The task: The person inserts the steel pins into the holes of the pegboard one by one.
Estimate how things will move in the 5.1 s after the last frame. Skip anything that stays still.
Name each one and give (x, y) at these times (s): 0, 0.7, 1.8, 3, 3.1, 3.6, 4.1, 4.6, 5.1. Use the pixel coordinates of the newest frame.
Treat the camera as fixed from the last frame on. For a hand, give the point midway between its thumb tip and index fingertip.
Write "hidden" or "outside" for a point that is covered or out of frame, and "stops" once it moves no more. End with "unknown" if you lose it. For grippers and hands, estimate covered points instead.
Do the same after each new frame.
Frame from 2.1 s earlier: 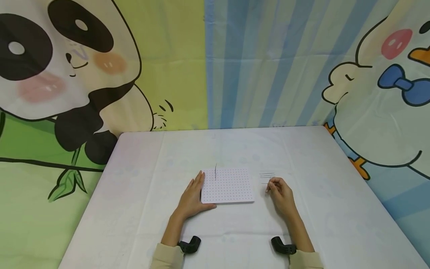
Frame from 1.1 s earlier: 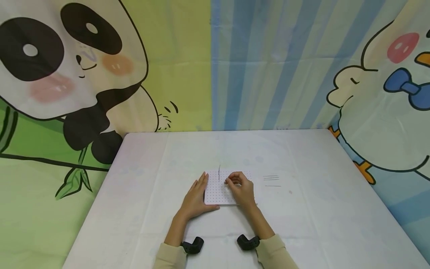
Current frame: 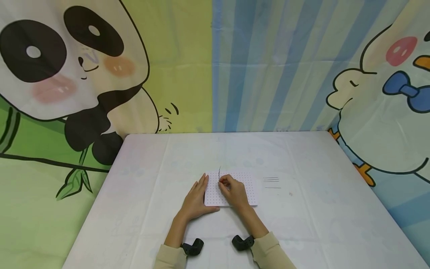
thin steel pin: (273, 188) (273, 188) (273, 188) (273, 187) (273, 187) (273, 186) (269, 181) (246, 181) (223, 183)
right hand: (218, 183) (218, 183) (244, 184) (269, 188) (269, 188) (269, 187) (267, 180) (247, 176) (224, 180)

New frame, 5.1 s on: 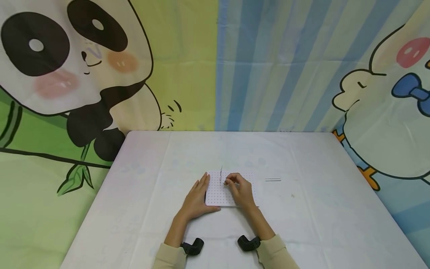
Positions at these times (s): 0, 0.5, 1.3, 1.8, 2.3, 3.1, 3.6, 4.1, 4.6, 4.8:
right hand: (226, 180) (220, 183) (219, 185) (220, 185) (235, 181) (271, 179) stops

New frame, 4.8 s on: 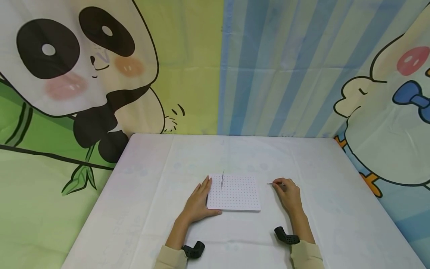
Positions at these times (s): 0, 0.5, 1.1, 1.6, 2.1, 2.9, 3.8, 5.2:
thin steel pin: (273, 184) (274, 184) (273, 186) (274, 186) (269, 180) (226, 191) (221, 193) (222, 192)
right hand: (273, 185) (273, 185) (272, 187) (273, 187) (268, 180) (226, 190) (221, 193) (273, 184)

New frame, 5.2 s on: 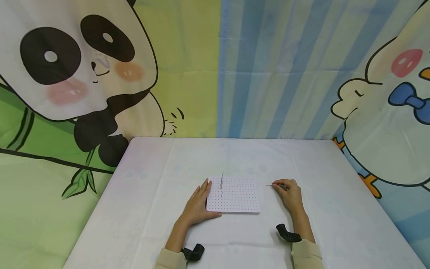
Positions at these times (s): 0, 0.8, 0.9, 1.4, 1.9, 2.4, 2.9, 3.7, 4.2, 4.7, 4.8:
thin steel pin: (273, 185) (273, 186) (273, 186) (271, 184) (247, 188) (227, 194) (222, 196) stops
right hand: (272, 185) (271, 187) (271, 187) (270, 183) (247, 183) (226, 192) (221, 196) (220, 197) (221, 196) (258, 179) (266, 180)

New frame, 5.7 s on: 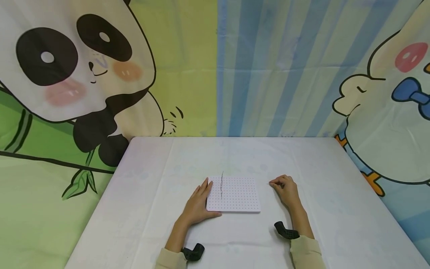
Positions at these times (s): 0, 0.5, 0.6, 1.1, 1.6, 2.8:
thin steel pin: (272, 184) (271, 184) (271, 184) (262, 181) (225, 197) (221, 200)
right hand: (270, 184) (270, 184) (271, 183) (261, 176) (226, 192) (220, 198)

